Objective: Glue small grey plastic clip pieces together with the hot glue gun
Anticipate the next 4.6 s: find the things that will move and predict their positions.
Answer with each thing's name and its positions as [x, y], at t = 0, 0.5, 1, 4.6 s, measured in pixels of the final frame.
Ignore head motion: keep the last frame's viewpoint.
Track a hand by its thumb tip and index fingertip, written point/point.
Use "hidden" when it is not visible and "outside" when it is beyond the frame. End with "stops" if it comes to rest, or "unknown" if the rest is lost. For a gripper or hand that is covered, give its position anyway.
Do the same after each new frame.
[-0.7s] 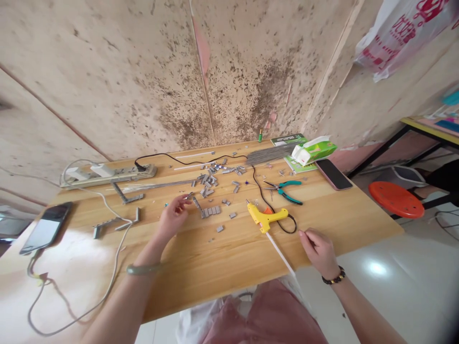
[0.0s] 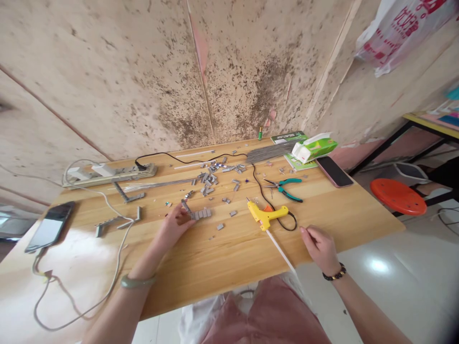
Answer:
L-shaped grey clip assembly: [197, 213] [178, 213] stops
left hand: [194, 219]/[187, 202] [175, 219]/[166, 203] [165, 224]/[158, 222] [205, 227]/[208, 231]

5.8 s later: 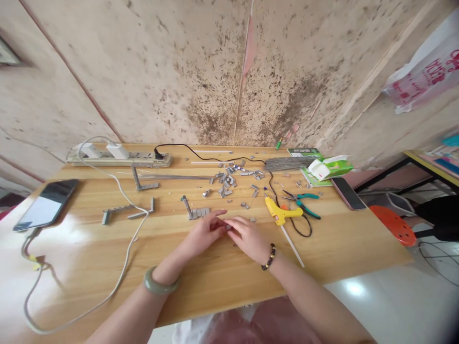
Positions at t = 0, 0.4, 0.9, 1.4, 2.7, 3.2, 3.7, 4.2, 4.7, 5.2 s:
left hand: [227, 228]/[228, 214] [228, 228]/[229, 216] [226, 228]/[229, 216] [227, 227]/[230, 223] [226, 229]/[230, 231] [227, 231]/[231, 234] stops
right hand: [229, 232]/[220, 223] [231, 230]/[227, 225] [232, 228]/[227, 224] [232, 227]/[228, 224] [232, 226]/[228, 227] stops

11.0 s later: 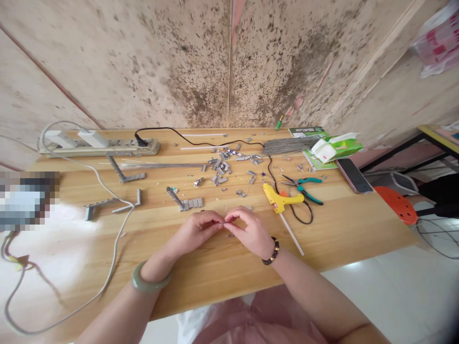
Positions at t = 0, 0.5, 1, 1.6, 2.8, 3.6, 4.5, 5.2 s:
yellow hot glue gun: [275, 199] [275, 199] [275, 199] [275, 199] [275, 199] [275, 199] [274, 197] [262, 200]
left hand: [224, 225]/[226, 227] [224, 226]/[226, 229] [224, 225]/[225, 228] [223, 229]/[222, 233] [222, 224]/[221, 226] [221, 221]/[220, 222] [223, 222]/[224, 226] [220, 221]/[224, 218]
right hand: [225, 224]/[225, 222] [225, 224]/[226, 225] [224, 226]/[226, 226] [220, 234]/[224, 228] [227, 225]/[226, 219] [227, 224]/[225, 215] [291, 205]/[281, 194] [264, 204]/[261, 201]

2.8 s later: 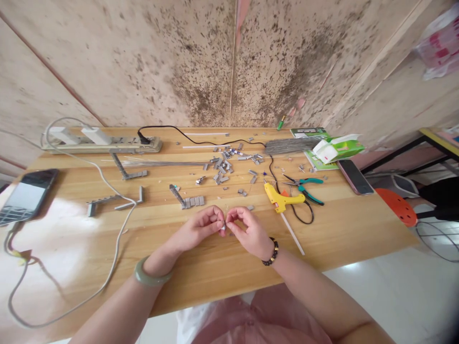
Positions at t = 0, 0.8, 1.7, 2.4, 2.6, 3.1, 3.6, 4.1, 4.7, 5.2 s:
small grey plastic clip piece: [224, 226] [224, 221] [223, 222] [223, 216] [218, 209] stops
yellow hot glue gun: [277, 198] [277, 198] [275, 197] [264, 199] [255, 197] [249, 211] stops
left hand: [224, 222]/[222, 224] [223, 219]/[221, 220] [224, 220]/[225, 225] [222, 219]/[225, 216] [219, 213]/[218, 208] [218, 213]/[219, 209] stops
right hand: [229, 223]/[227, 217] [229, 222]/[227, 213] [292, 205]/[282, 194] [266, 203]/[263, 200] [254, 207]/[254, 207] [250, 220]/[254, 223] [248, 219]/[253, 221] stops

